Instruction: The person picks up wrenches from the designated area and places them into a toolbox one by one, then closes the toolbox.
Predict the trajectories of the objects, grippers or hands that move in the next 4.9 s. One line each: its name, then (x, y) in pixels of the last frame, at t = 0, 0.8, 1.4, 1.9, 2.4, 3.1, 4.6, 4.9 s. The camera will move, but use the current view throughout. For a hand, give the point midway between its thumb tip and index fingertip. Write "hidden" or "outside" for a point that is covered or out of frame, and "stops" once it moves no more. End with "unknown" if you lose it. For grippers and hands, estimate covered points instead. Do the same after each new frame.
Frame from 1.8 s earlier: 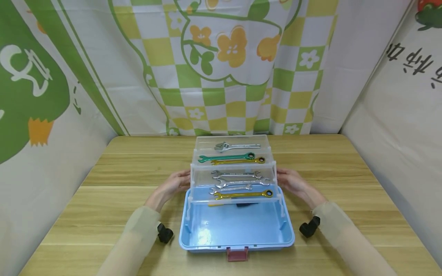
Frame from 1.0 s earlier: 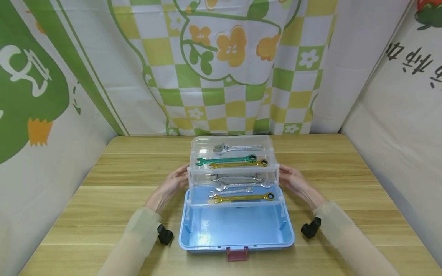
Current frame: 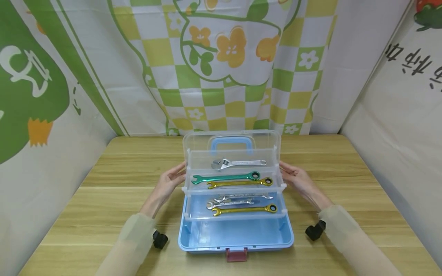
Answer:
blue toolbox with clear lid: (235, 193) (235, 195) (235, 200) (236, 207) (235, 209) (236, 211) (236, 214) (236, 215)
left hand: (182, 169) (178, 169) (173, 171) (173, 180) (174, 190) (173, 205) (176, 212) (179, 212)
right hand: (271, 166) (276, 167) (281, 168) (283, 181) (283, 190) (283, 202) (285, 213) (279, 211)

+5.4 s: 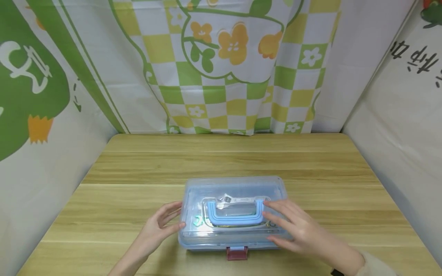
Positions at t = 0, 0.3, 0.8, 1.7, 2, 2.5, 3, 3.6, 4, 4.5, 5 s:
right hand: (257, 224) (245, 236) (235, 253) (229, 243) (228, 245) (231, 254) (234, 255) (233, 242) stops

